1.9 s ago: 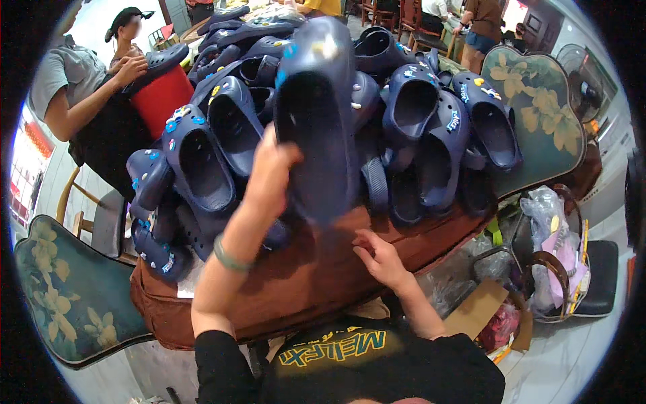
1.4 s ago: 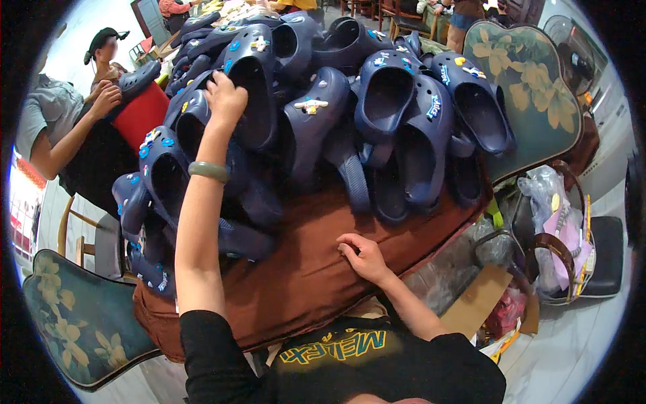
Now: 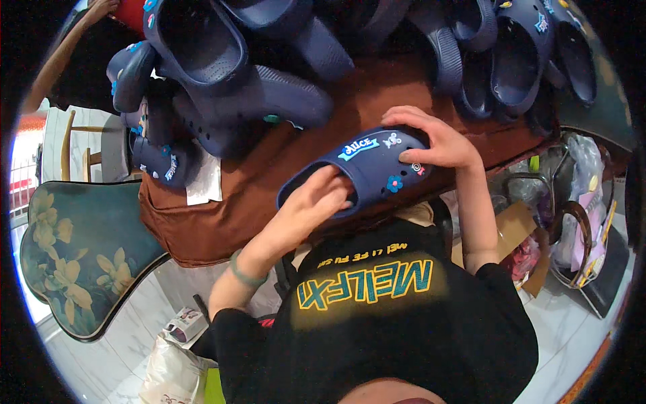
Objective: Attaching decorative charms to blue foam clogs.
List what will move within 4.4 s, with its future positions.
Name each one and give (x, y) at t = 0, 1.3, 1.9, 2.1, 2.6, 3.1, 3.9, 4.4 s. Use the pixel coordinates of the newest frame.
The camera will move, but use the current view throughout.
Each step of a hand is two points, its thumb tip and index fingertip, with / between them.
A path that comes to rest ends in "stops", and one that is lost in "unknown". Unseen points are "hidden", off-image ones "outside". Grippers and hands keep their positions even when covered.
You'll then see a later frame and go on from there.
navy foam clog with Alice charm: (355, 170) (351, 163) (350, 162) (348, 162) (345, 164) (340, 165) (338, 173) (342, 179)
blue Alice banner charm: (358, 147) (347, 137) (346, 136) (346, 135) (343, 136) (343, 135) (343, 113) (370, 95)
blue flower charm: (395, 184) (390, 164) (390, 165) (389, 163) hidden hidden hidden hidden
pink and teal lollipop charm: (418, 169) (410, 144) hidden hidden hidden hidden hidden hidden
small pale rabbit charm: (392, 140) (419, 115) hidden hidden hidden hidden hidden hidden
left hand: (345, 198)/(346, 179) (356, 148)/(371, 142) (355, 147)/(370, 141) (353, 141)/(369, 135) (345, 140)/(366, 134) (365, 156)/(364, 136) (369, 164)/(366, 144) (358, 171)/(368, 155)
right hand: (404, 159)/(388, 125) (398, 163)/(387, 117) (408, 104)/(399, 99) (427, 113)/(416, 102) (379, 172)/(367, 143) (380, 99)/(380, 100) (349, 122)/(360, 122) (379, 94)/(378, 87)

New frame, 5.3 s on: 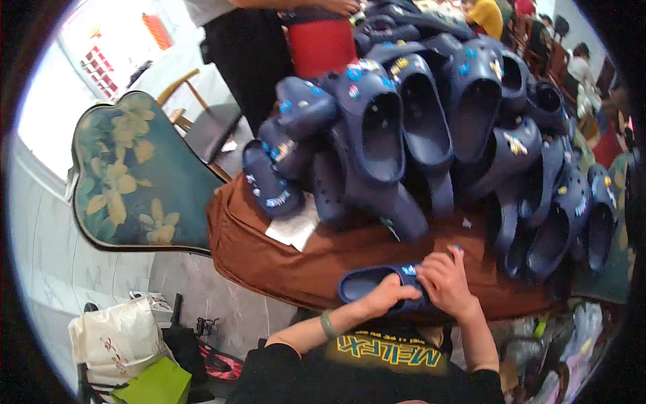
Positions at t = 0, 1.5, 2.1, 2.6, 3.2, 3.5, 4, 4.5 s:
navy foam clog with Alice charm: (389, 286) (391, 273) (382, 271) (387, 271) stops
blue Alice banner charm: (410, 270) (395, 253) (386, 247) (391, 248) (391, 247) (397, 252) stops
blue flower charm: hidden (459, 245) (461, 245) (413, 276) (411, 274) (413, 283) stops
pink and teal lollipop charm: hidden (461, 247) (461, 247) (461, 247) (461, 247) (460, 247) (434, 271) (433, 271)
left hand: (418, 294)/(424, 282) (406, 291)/(415, 271) (388, 258)/(394, 271) (392, 256)/(401, 272) (409, 278)/(412, 268) (409, 286)/(413, 274) stops
right hand: (423, 277)/(422, 271) (474, 277)/(476, 269) (460, 249)/(464, 242) (416, 283)/(419, 274) (428, 284)/(426, 270) (461, 252)/(464, 245) (437, 281)/(439, 272) (436, 294)/(434, 274)

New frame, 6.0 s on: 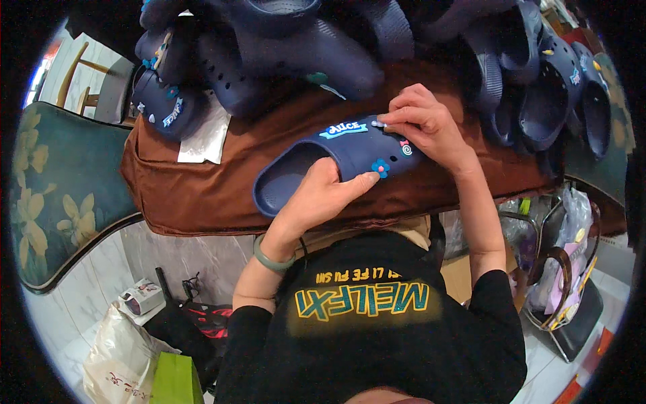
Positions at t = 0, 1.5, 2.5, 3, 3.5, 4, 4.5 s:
navy foam clog with white character charm: hidden outside outside outside (553, 144) (363, 168) (352, 167)
navy foam clog with Alice charm: (338, 164) (408, 132) (554, 35) (558, 43) stops
blue Alice banner charm: (343, 129) (378, 111) hidden hidden hidden hidden hidden
blue flower charm: (381, 168) (443, 149) (566, 52) hidden hidden hidden hidden
pink and teal lollipop charm: (406, 147) (457, 108) hidden hidden hidden hidden hidden
small pale rabbit charm: (378, 123) (429, 89) hidden hidden hidden hidden hidden
white cartoon character charm: hidden hidden hidden hidden (598, 175) (420, 182) (419, 178)
pale heart charm: hidden hidden hidden hidden (569, 136) (429, 158) hidden
blue flower charm: hidden hidden hidden outside (571, 103) (371, 135) (375, 132)
blue flower charm: hidden hidden hidden hidden (615, 137) (420, 129) hidden
left hand: (375, 175)/(377, 160) (414, 164)/(416, 147) (469, 41)/(461, 11) outside (476, 157)/(500, 120) (398, 188)/(403, 161) (400, 174)/(409, 157)
right hand: (393, 127)/(388, 116) (387, 218)/(429, 154) (552, 35)/(574, 44) (519, 142)/(550, 111) (585, 158)/(555, 106) (436, 120)/(413, 109) (408, 124)/(400, 113)

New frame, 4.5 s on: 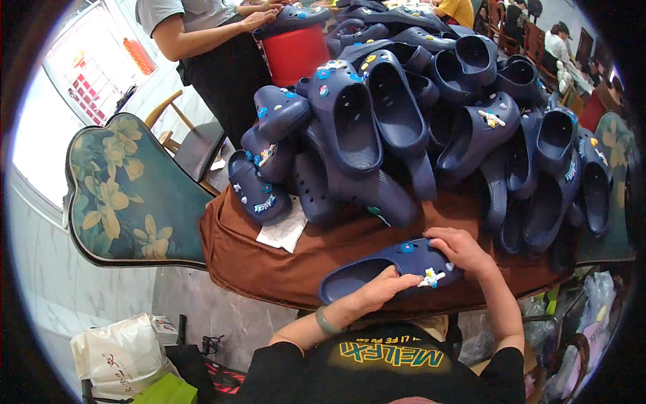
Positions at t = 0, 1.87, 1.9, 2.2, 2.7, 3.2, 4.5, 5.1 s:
navy foam clog with white character charm: (389, 269) (405, 266) (406, 266) (401, 266) (404, 262) (404, 263) (412, 266) (384, 271)
white cartoon character charm: (431, 278) (433, 274) (433, 274) (426, 281) (461, 232) (455, 228) stops
blue flower charm: (407, 247) (438, 224) stops
right hand: (432, 243)/(429, 234) (439, 214)/(440, 207) (440, 215)/(441, 206) (422, 291)/(424, 258) (459, 231)/(452, 223) (447, 268)/(442, 243) (445, 255)/(458, 265) (456, 233)/(460, 218)

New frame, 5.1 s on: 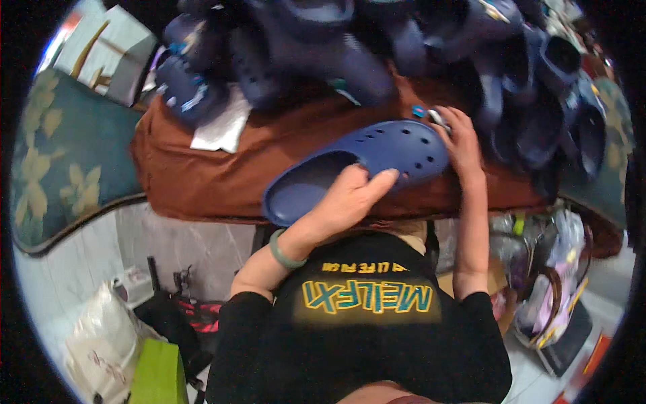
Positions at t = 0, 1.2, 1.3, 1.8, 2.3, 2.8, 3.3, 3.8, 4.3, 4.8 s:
navy foam clog with white character charm: (355, 167) (358, 165) (358, 167) (363, 167) (356, 170) (351, 178) (344, 179) (345, 173) (358, 168) (354, 170)
white cartoon character charm: (438, 119) (402, 172) (401, 172) (405, 175) (405, 179) (405, 195) (406, 191) (402, 179) stops
pale heart charm: hidden (450, 153) (450, 153) (444, 151) (437, 150) (367, 146) (370, 146) (367, 140) stops
blue flower charm: (418, 111) (418, 111) (418, 111) (418, 111) (418, 111) (418, 111) (418, 111) (415, 111) (413, 111) (400, 132)
left hand: (393, 172)/(404, 164) (394, 186)/(401, 175) (393, 187)/(399, 175) (396, 189)/(398, 171) (395, 196)/(398, 178) (397, 213)/(398, 195) (396, 209)/(396, 193) (392, 195)/(392, 183) (394, 201)/(395, 174) (395, 194)/(396, 177)
right hand: (434, 125)/(439, 107) (403, 201)/(400, 178) (406, 201)/(402, 178) (451, 154)/(452, 144) (436, 155)/(439, 143) (376, 152)/(373, 144) (387, 160)/(382, 147) (398, 129)/(393, 123) (419, 111)/(421, 104) (406, 128)/(405, 122)

